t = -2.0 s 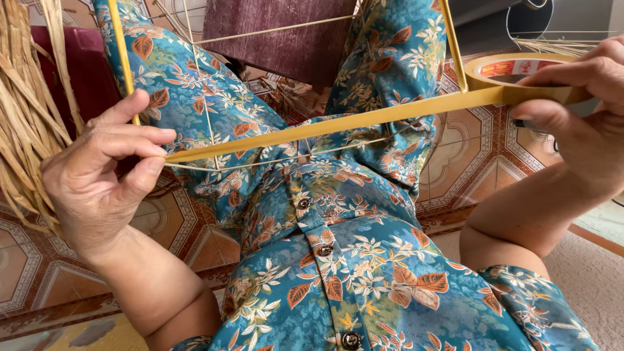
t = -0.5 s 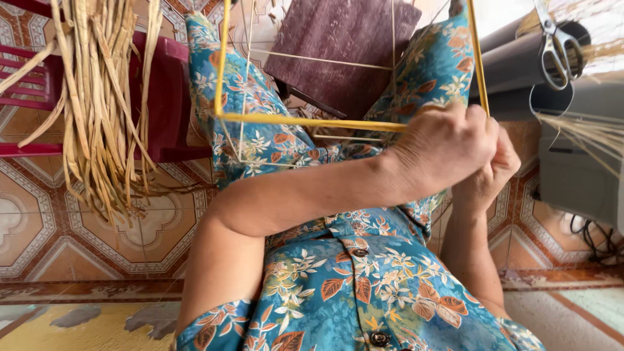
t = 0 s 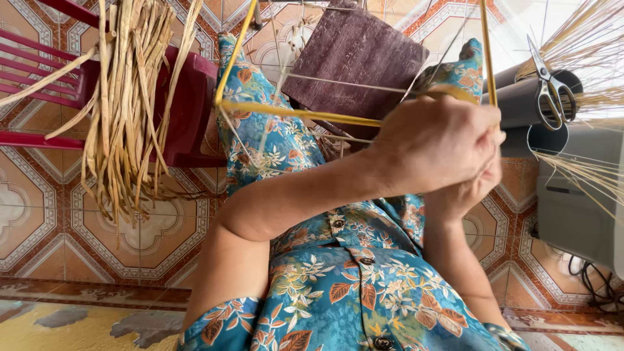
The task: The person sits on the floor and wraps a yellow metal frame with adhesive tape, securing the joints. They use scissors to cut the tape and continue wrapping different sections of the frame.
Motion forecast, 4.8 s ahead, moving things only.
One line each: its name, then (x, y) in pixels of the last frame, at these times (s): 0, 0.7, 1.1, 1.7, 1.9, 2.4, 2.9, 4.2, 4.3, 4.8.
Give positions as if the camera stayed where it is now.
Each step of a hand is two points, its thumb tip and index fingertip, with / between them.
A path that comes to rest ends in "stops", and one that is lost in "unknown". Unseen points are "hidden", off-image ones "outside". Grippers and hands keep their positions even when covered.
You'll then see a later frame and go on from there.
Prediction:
yellow tape roll: (449, 96) (344, 38) outside outside outside (619, 120) (565, 92) (469, 63) (456, 50) (338, 9)
yellow metal wire frame: (356, 59) (369, 13) outside (366, 13) (384, 37) (427, 26) (417, 18) outside outside outside
left hand: (494, 136)/(476, 139) (287, 49)/(300, 90) outside/(249, 11) (295, 8)/outside (309, 30)/(297, 10) (328, 53)/(324, 34) (306, 33)/(305, 13) (487, 57)/(455, 59) (474, 36)/(439, 44) (259, 24)/(277, 65)
right hand: (494, 153)/(463, 145) (327, 70)/(360, 35) outside outside outside (594, 135)/(614, 119) (543, 107)/(583, 87) (450, 125)/(464, 84) (440, 100)/(459, 72) (350, 64)/(347, 17)

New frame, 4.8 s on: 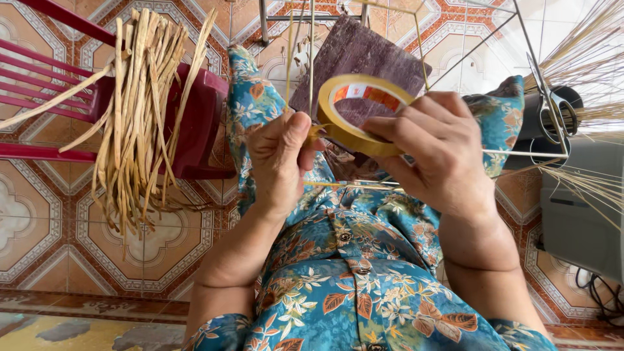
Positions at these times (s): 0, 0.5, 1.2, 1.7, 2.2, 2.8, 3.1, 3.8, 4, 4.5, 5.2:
yellow tape roll: (366, 114) (329, 123) (337, 120) (347, 120) (381, 130) (600, 196) (558, 188) (510, 158) (509, 156) (496, 150) (525, 180)
yellow metal wire frame: (419, 88) (385, 94) (382, 98) (385, 110) (412, 115) (419, 133) (421, 137) (416, 124) (402, 124) (400, 111) (411, 112)
left hand: (300, 116)/(312, 142) (281, 131)/(273, 123) (297, 130)/(276, 116) (302, 132)/(293, 120) (322, 143)/(314, 126) (310, 144)/(323, 146) (309, 150)/(317, 147) (356, 140)/(351, 127) (415, 144)/(415, 134) (487, 160)/(483, 155) (495, 221)/(485, 199)
right hand: (373, 151)/(374, 123) (328, 147)/(338, 124) (336, 140)/(354, 111) (331, 130)/(354, 107) (364, 132)/(373, 107) (564, 210)/(580, 195) (541, 201)/(563, 184) (507, 175)/(512, 160) (508, 168)/(514, 158) (497, 160)/(510, 154) (523, 155)/(534, 153)

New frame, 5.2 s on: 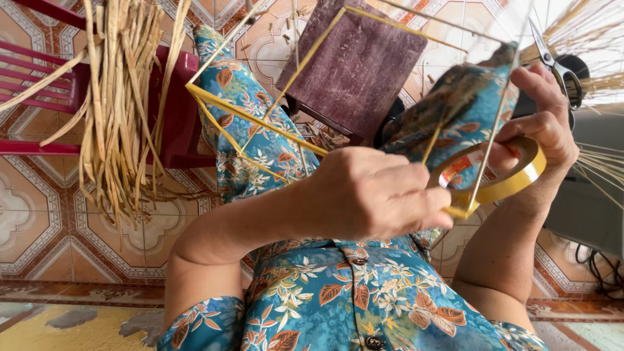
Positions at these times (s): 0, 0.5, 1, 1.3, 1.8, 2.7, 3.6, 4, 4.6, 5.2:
yellow tape roll: (489, 174) (433, 146) (253, 79) (234, 97) (315, 60) (617, 19) (546, 7) (528, 15) (518, 34) (484, 28)
yellow metal wire frame: (356, 98) (342, 63) (340, 53) (308, 46) (265, 27) (317, 69) (320, 34) (316, 45) (311, 42) (307, 40)
left hand: (445, 226)/(433, 201) (325, 189)/(283, 140) (147, 62)/(159, 62) (151, 79)/(157, 67) (135, 73)/(134, 55) (115, 66)/(122, 69) (176, 43)/(175, 40) (327, 33)/(311, 33) (169, 48)/(150, 36) (430, 40)/(430, 32)
right hand: (484, 144)/(502, 140) (443, 111)/(475, 103) (277, 87)/(297, 68) (242, 116)/(267, 87) (309, 177)/(311, 93) (598, 87)/(622, 48) (551, 48)/(552, 27) (535, 40)/(532, 28) (535, 54)/(527, 46) (503, 38)/(502, 25)

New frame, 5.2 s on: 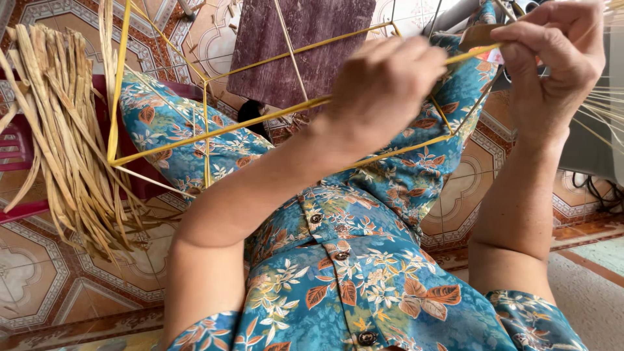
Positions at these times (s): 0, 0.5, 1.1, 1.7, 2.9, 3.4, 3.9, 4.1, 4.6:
yellow tape roll: (485, 41) (577, 100) (438, 230) (312, 246) (433, 209) (516, 112) (450, 105) (441, 109) (404, 113)
yellow metal wire frame: (302, 88) (312, 80) (307, 137) (314, 167) (283, 141) (276, 148) (278, 149) (278, 143) (273, 128)
left hand: (435, 71)/(433, 63) (562, 122)/(537, 106) (398, 304)/(352, 275) (258, 276)/(250, 253) (200, 214)/(192, 201) (169, 208)/(161, 209) (161, 213)/(154, 206) (196, 209)/(190, 199) (322, 164)/(308, 167)
right hand: (507, 50)/(504, 36) (547, 120)/(550, 83) (465, 246)/(449, 209) (311, 255)/(340, 225) (409, 270)/(421, 215) (494, 163)/(511, 134) (459, 129)/(457, 113) (449, 122)/(435, 115) (411, 129)/(416, 109)

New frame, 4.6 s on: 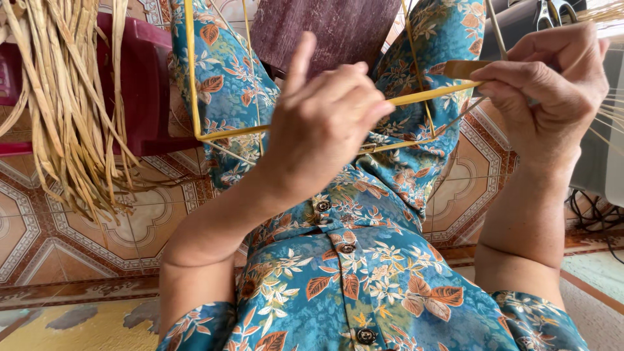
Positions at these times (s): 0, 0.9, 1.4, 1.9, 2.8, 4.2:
yellow tape roll: (473, 70) (453, 72) (474, 72) (500, 73) outside outside
yellow metal wire frame: (336, 68) (327, 67) (308, 35) (281, 43) outside (299, 2)
left hand: (388, 109)/(374, 110) (248, 130)/(224, 121) (469, 75)/(463, 63) (448, 130)/(412, 116) outside (109, 28)/(96, 17)
right hand: (477, 88)/(486, 68) (465, 86)/(479, 64) (460, 65)/(471, 53) (470, 55)/(498, 33) outside (621, 30)/outside

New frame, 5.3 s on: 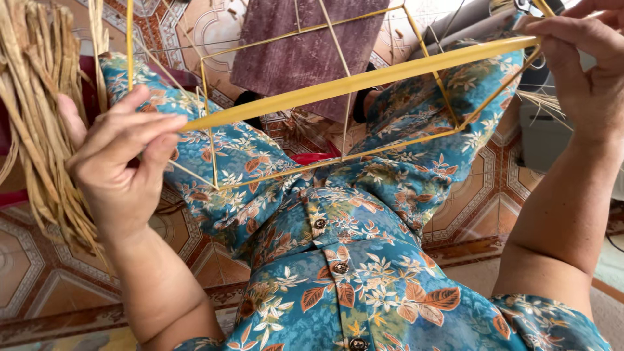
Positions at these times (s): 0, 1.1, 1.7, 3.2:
yellow tape roll: (536, 27) (507, 30) hidden (453, 43)
yellow metal wire frame: (327, 88) (316, 81) (311, 74) (302, 66)
left hand: (185, 124)/(181, 121) (333, 90)/(340, 69) (470, 39)/(470, 36) (427, 55)/(447, 19)
right hand: (547, 69)/(543, 49) (521, 52)/(514, 39) (495, 52)/(501, 34) (480, 43)/(480, 29)

